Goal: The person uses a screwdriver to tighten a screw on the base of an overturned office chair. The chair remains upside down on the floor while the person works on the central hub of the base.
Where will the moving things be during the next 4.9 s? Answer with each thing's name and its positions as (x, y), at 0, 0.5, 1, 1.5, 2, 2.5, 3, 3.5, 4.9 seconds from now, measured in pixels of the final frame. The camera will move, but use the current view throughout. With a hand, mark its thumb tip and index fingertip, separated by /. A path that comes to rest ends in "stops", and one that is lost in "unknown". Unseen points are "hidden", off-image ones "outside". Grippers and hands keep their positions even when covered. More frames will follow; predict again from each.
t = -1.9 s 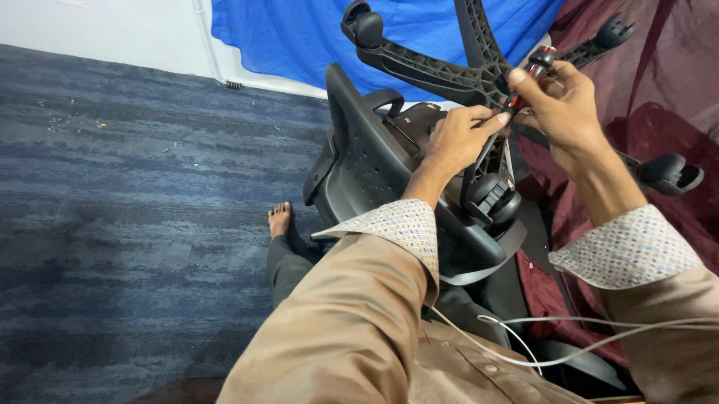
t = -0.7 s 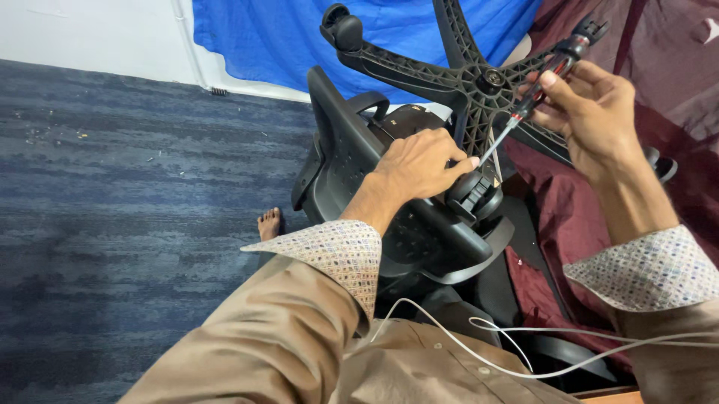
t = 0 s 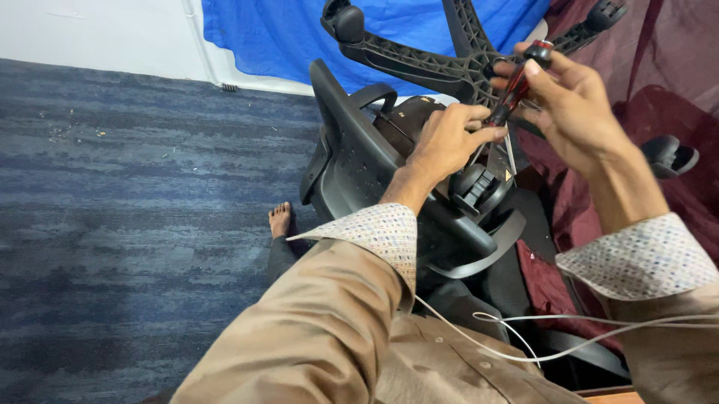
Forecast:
left hand: (505, 133)/(495, 124) (506, 123)/(498, 128) (509, 120)/(499, 117) (505, 117)/(505, 117) (508, 116)/(503, 114) (506, 122)/(495, 118) (508, 121)/(504, 118) (518, 118)/(504, 112) (509, 132)/(490, 120)
right hand: (532, 69)/(521, 55) (513, 70)/(510, 50) (501, 76)/(520, 58) (503, 76)/(521, 63) (499, 79)/(527, 59) (496, 78)/(515, 57) (497, 70)/(517, 54) (505, 74)/(530, 56) (505, 93)/(514, 77)

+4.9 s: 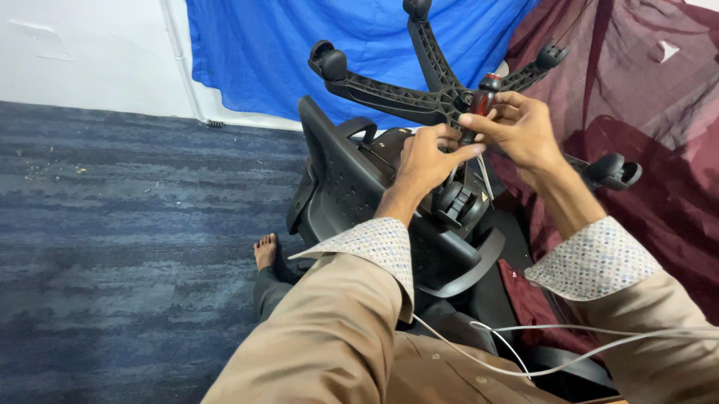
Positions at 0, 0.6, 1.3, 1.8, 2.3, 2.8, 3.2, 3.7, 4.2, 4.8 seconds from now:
red and black screwdriver: (472, 126) (466, 125) (465, 126) (466, 129) (469, 128) (465, 132) (460, 129) (465, 126) (460, 123) (456, 122)
left hand: (476, 152)/(458, 141) (474, 143)/(462, 140) (467, 139)/(466, 150) (468, 142)/(459, 140) (468, 145)/(452, 135) (471, 152)/(451, 144) (462, 146)/(457, 152) (461, 143)/(457, 142) (460, 140)/(462, 151) (459, 133)/(463, 146)
right hand: (468, 117)/(475, 103) (460, 110)/(477, 94) (484, 118)/(474, 90) (472, 120)/(475, 103) (464, 122)/(469, 112) (461, 126)/(465, 113) (469, 122)/(461, 108) (476, 117)/(469, 100) (468, 115)/(459, 96) (461, 109)/(457, 100)

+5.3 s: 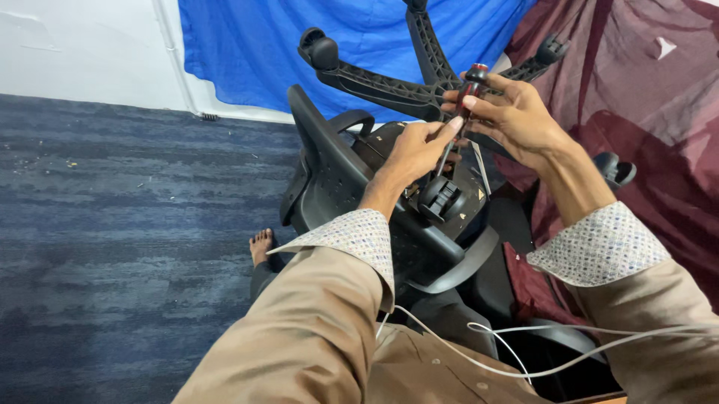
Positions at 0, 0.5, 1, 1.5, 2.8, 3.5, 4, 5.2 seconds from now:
left hand: (459, 123)/(462, 140) (459, 130)/(457, 144) (458, 134)/(453, 143) (456, 132)/(454, 145) (457, 139)/(449, 131) (469, 142)/(451, 129) (472, 148)/(451, 136) (467, 138)/(460, 132)
right hand: (471, 99)/(464, 82) (473, 101)/(464, 92) (469, 105)/(465, 93) (466, 108)/(465, 91) (467, 106)/(464, 95) (457, 107)/(460, 96) (464, 109)/(468, 97) (466, 104)/(469, 96)

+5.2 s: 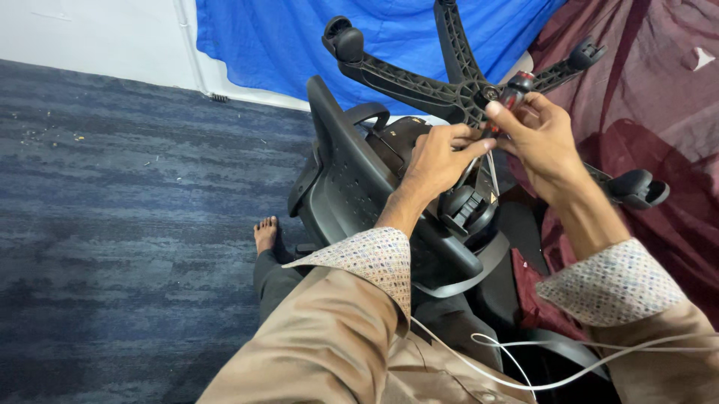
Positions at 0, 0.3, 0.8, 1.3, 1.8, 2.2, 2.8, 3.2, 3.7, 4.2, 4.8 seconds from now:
red and black screwdriver: (494, 125) (494, 124) (483, 118) (482, 115) (482, 115) (485, 116) (479, 112) (482, 115) stops
left hand: (492, 143)/(483, 136) (497, 151)/(476, 133) (490, 137)/(477, 132) (486, 134)/(473, 144) (492, 133)/(476, 129) (485, 126)/(480, 133) (486, 131)/(471, 131) (480, 130)/(471, 128) (481, 128)/(475, 140) stops
right hand: (494, 107)/(497, 98) (493, 116)/(499, 99) (486, 112)/(489, 92) (488, 100)/(486, 88) (478, 102)/(480, 85) (499, 107)/(493, 84) (488, 108)/(484, 88) (491, 104)/(483, 87) (485, 104)/(482, 87) (493, 99)/(487, 84) (495, 107)/(490, 89)

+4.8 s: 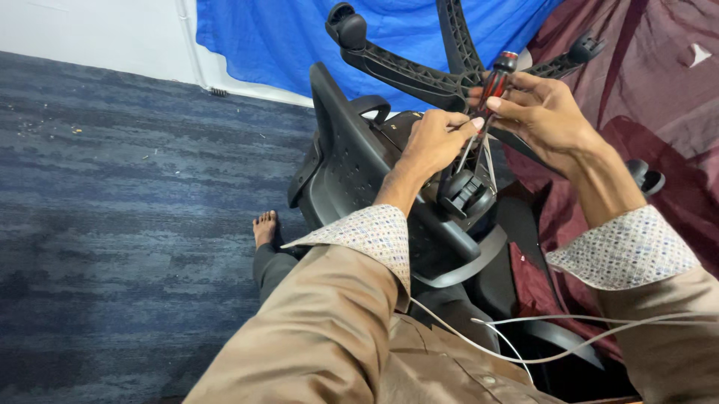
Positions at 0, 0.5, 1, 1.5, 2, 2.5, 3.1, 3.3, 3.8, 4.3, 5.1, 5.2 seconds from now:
red and black screwdriver: (486, 108) (485, 110) (486, 112) (486, 114) (488, 118) (509, 119) (499, 118) stops
left hand: (484, 126)/(476, 131) (486, 125)/(480, 135) (486, 124)/(482, 136) (483, 131)/(480, 142) (484, 145)/(470, 149) (458, 171)/(461, 147) (496, 131)/(497, 133) (498, 141)/(481, 128) (497, 137)/(478, 131) (495, 141)/(482, 135) (491, 135)/(490, 139) (493, 133)/(492, 138)
right hand: (497, 99)/(492, 82) (501, 102)/(494, 81) (491, 107)/(486, 90) (493, 110)/(486, 85) (490, 108)/(487, 91) (516, 102)/(515, 92) (513, 110)/(508, 85) (499, 110)/(509, 92) (503, 109)/(507, 95) (504, 113)/(506, 96) (509, 107)/(504, 92) (506, 116)/(500, 93)

